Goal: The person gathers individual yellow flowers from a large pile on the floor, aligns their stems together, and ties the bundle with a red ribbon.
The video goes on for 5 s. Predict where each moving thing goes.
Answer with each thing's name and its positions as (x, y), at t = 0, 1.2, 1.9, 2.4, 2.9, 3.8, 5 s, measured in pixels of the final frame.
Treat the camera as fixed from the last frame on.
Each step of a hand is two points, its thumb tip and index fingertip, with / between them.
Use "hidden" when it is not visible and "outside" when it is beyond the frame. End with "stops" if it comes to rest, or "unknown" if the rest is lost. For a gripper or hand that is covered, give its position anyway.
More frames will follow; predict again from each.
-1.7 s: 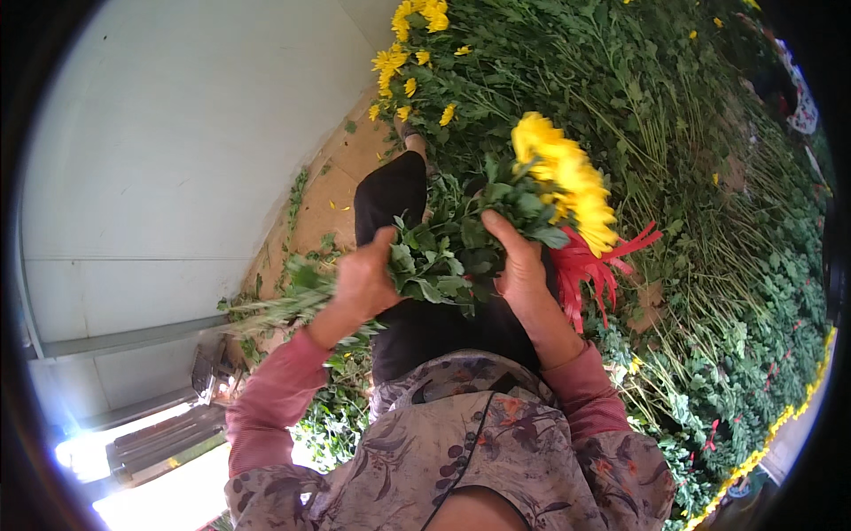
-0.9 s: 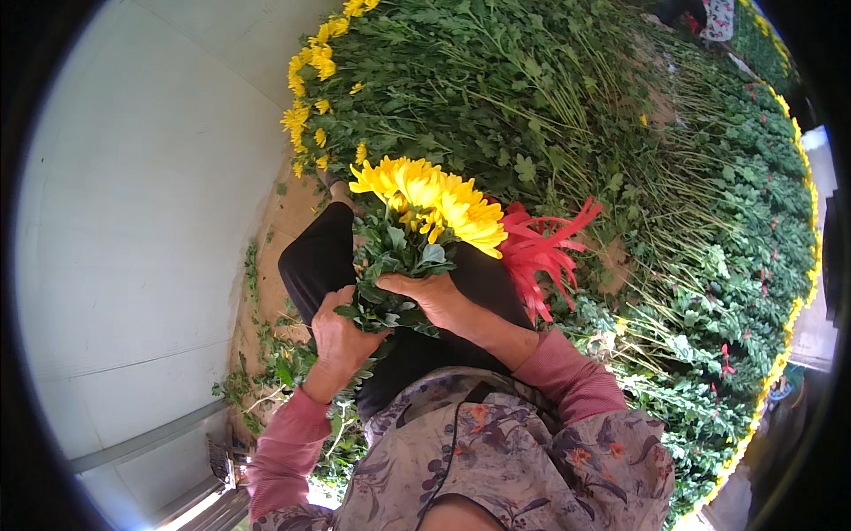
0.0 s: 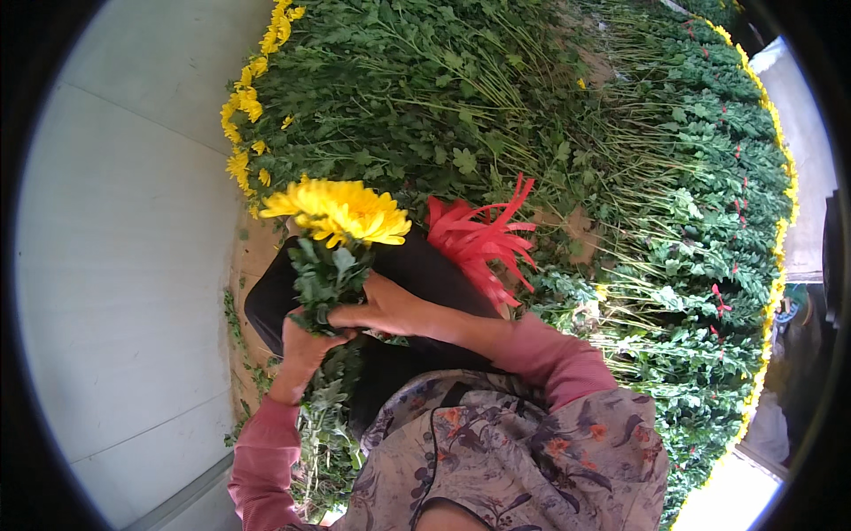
bouquet of yellow chrysanthemums: (328, 285) (295, 299) (193, 293) (338, 281) (392, 314) (376, 311) (370, 324)
red ribbon strip: hidden (604, 220) (291, 226) (353, 347) (371, 277) (344, 286) (367, 301)
left hand: (352, 334)/(339, 306) (320, 340)/(300, 305) (231, 355)/(234, 325) (341, 325)/(319, 291) (411, 314)/(387, 290) (387, 353)/(377, 337) (356, 293)/(350, 284)
right hand: (340, 310)/(336, 287) (663, 144)/(659, 142) (296, 196)/(288, 197) (334, 375)/(330, 378) (340, 237)/(346, 250) (347, 293)/(356, 288) (367, 290)/(366, 287)

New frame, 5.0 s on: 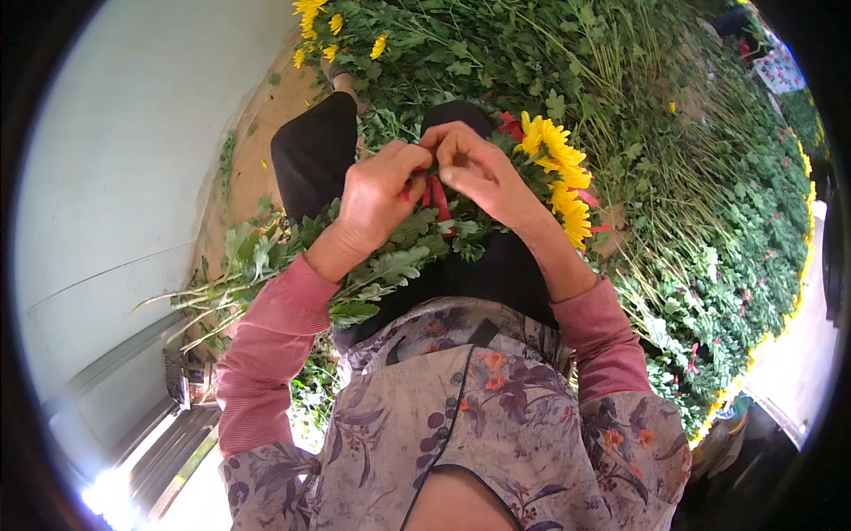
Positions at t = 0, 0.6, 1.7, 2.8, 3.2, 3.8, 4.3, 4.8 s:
bouquet of yellow chrysanthemums: (425, 219) (418, 219) (429, 196) (462, 193) (462, 193) (431, 190) (438, 209) (438, 209)
red ribbon strip: (433, 192) (419, 206) (397, 185) (418, 185) (422, 210) (400, 181) (421, 199) (415, 210)
left hand: (421, 178)/(424, 164) (370, 175)/(355, 179) (396, 193)/(386, 196) (388, 135)/(379, 183) (378, 144)/(372, 188) (384, 199)/(387, 173) (414, 185)/(424, 186) (413, 213)/(414, 203)
right hand: (440, 179)/(440, 176) (478, 195)/(488, 190) (426, 190)/(411, 174) (435, 231)/(450, 235) (450, 255)/(464, 249) (424, 213)/(435, 213) (445, 202)/(448, 196) (433, 207)/(438, 199)

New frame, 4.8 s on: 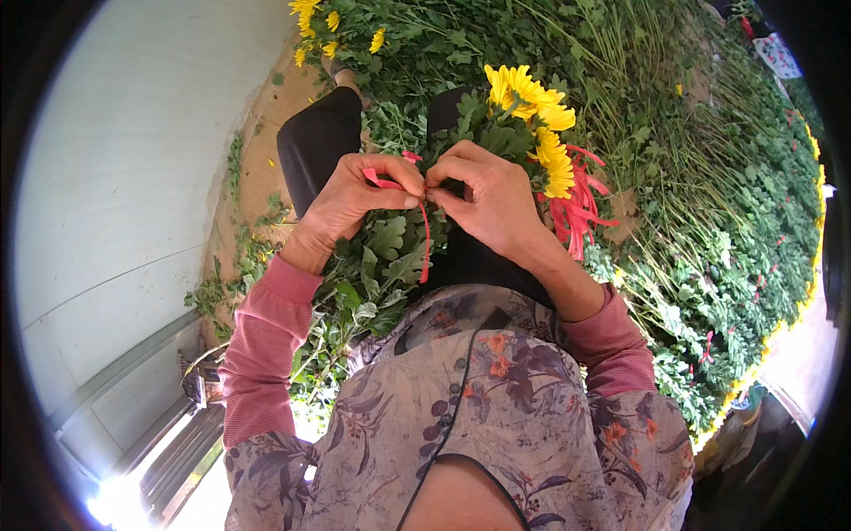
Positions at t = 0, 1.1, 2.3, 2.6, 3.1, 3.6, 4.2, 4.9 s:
bouquet of yellow chrysanthemums: (439, 196) (439, 197) (458, 159) (457, 168) (434, 156) (396, 141) (324, 119) (298, 180)
red ribbon strip: (418, 199) (421, 199) (388, 203) (429, 175) (408, 165) (386, 142) (312, 149) hidden
short yellow chrysanthemum: hidden hidden (589, 126) (595, 150) (610, 150) (581, 126) (524, 21) (464, 17)
left hand: (415, 201)/(415, 191) (385, 290)/(375, 224) (417, 294)/(419, 238) (403, 293)/(409, 236) (345, 284)/(357, 217) (350, 248)/(340, 201) (310, 247)/(295, 204) (285, 204)/(270, 169)
right hand: (434, 195)/(440, 186) (465, 262)/(471, 263) (432, 177)/(418, 154) (457, 184)/(448, 157) (503, 138)/(493, 97) (528, 130)/(527, 92) (453, 115)/(488, 51) (306, 208)/(286, 183)

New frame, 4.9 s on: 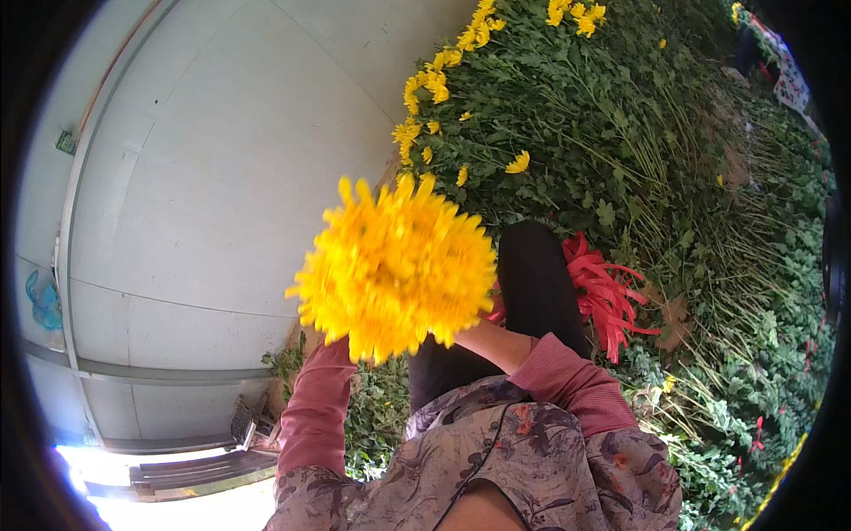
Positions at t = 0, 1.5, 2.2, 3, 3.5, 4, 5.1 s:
bouquet of yellow chrysanthemums: (395, 279) (501, 233) (533, 227) (758, 248) hidden hidden hidden
red ribbon strip: hidden (485, 244) (491, 226) (766, 238) hidden hidden hidden
left hand: (380, 297)/(372, 268) (457, 314)/(450, 271) (452, 306)/(456, 265) (620, 268)/(636, 242) (538, 197)/(548, 167) (414, 218)/(411, 198) (500, 257)/(500, 244)
right hand: (398, 299)/(387, 278) (503, 211)/(491, 205) (530, 210)/(511, 202) (713, 269)/(721, 253) (781, 413)/(778, 438) (728, 341)/(725, 341) (538, 201)/(547, 189)

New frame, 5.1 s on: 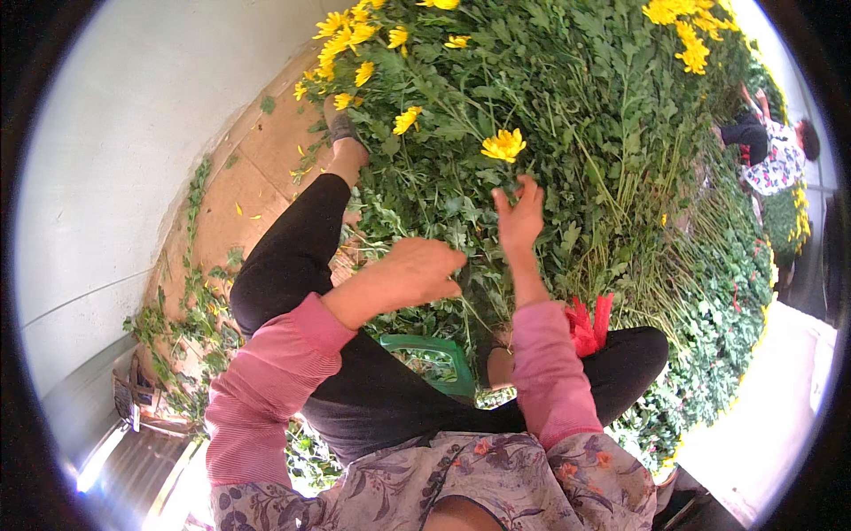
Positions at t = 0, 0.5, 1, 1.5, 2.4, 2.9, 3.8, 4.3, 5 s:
short yellow chrysanthemum: (503, 147) (442, 126) (363, 269) (363, 269) (363, 269) (363, 269) (363, 269) hidden hidden
loose armful of yellow chrysanthemums: hidden hidden hidden (482, 89) (482, 89) (482, 89) (475, 65) (438, 79) (430, 103)
left hand: (455, 293)/(454, 268) (469, 339)/(469, 317) (462, 330)/(474, 307) (483, 281)/(473, 260) (81, 351)/(62, 352) (450, 246)/(453, 198) (494, 248)/(493, 215) (475, 94)/(465, 107) (424, 124)/(431, 116)
right hand: (499, 193)/(516, 182) (444, 152)/(454, 146) (360, 150)/(360, 146) (505, 103)/(515, 112) (406, 235)/(400, 201) (522, 94)/(558, 79) (521, 131)/(544, 93) (510, 119)/(543, 91) (480, 161)/(510, 133)

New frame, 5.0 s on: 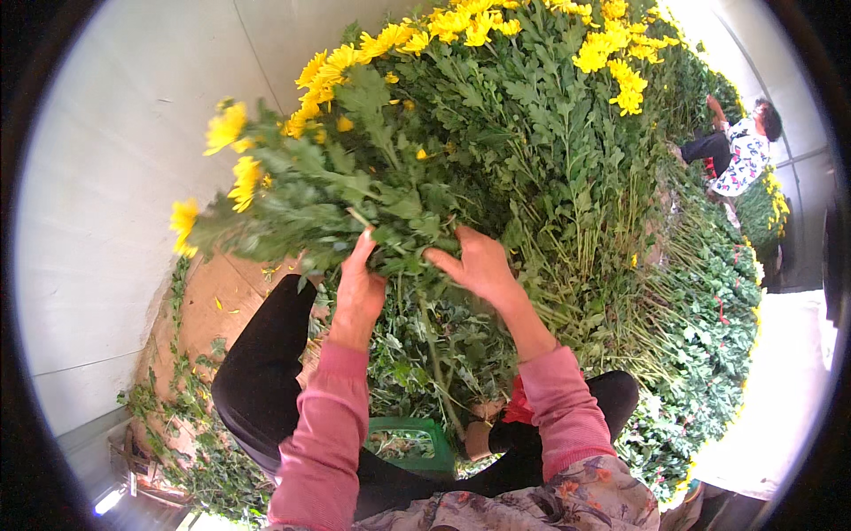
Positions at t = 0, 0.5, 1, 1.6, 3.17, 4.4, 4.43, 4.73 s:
loose armful of yellow chrysanthemums: (366, 212) (354, 164) (413, 197) (413, 197) hidden hidden hidden hidden
long-stemmed yellow chrysanthemum: hidden hidden hidden (508, 186) (219, 254) (204, 335) (206, 337) (198, 316)
long-stemmed yellow chrysanthemum: hidden hidden hidden hidden (266, 186) (203, 309) (198, 307) (199, 289)
long-stemmed yellow chrysanthemum: hidden hidden hidden hidden hidden (445, 288) (445, 288) (495, 224)
left hand: (364, 232)/(374, 219) (408, 207)/(402, 199) (446, 301)/(414, 259) (416, 266)/(411, 251) (280, 268)/(252, 227) (216, 345)/(257, 309) (208, 341)/(247, 299) (207, 310)/(246, 323)
right hand: (422, 258)/(453, 222) (468, 242)/(486, 211) (567, 234)/(576, 213) (524, 217)/(524, 240) (355, 233)/(369, 200) (389, 368)/(391, 314) (399, 352)/(403, 310) (483, 236)/(492, 233)

